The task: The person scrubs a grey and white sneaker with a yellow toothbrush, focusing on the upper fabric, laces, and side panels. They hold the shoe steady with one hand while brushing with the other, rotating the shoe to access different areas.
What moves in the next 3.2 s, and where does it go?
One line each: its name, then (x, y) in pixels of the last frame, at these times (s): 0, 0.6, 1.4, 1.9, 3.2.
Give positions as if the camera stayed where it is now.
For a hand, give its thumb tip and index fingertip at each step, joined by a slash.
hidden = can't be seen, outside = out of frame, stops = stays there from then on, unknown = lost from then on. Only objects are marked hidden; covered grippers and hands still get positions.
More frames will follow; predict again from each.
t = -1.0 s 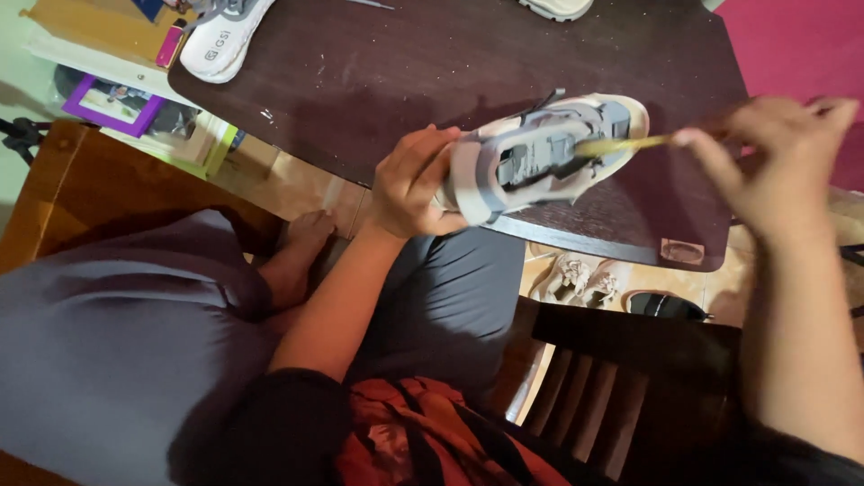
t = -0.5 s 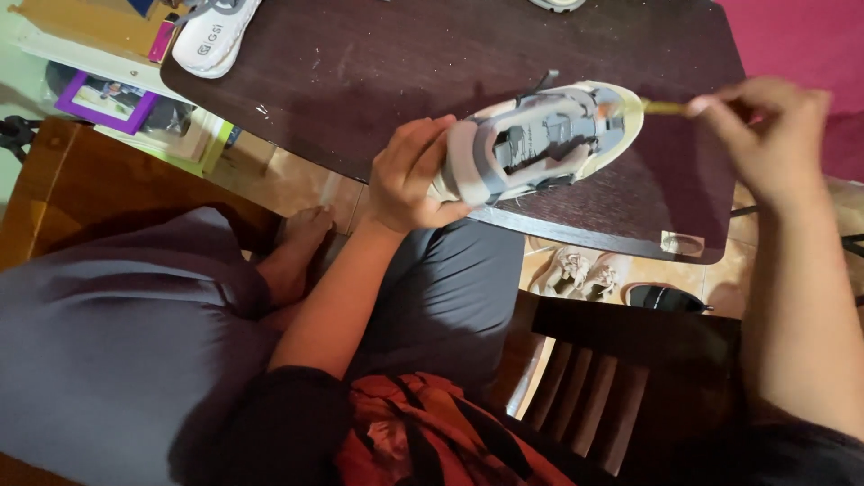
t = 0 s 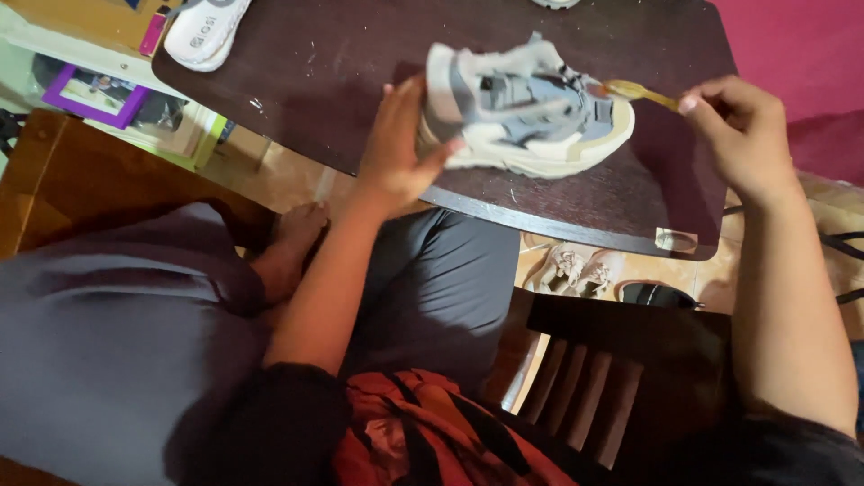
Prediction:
yellow toothbrush: (659, 97) (645, 113) (666, 120) (580, 155) (536, 187)
left hand: (462, 143)/(431, 75) (450, 127)/(426, 67) (450, 128)/(426, 69) (451, 128)/(424, 70) (471, 169)/(451, 145)
right hand: (689, 97)/(690, 101) (672, 114)/(669, 116) (682, 132)/(675, 130) (608, 154)/(608, 152) (560, 176)/(573, 175)

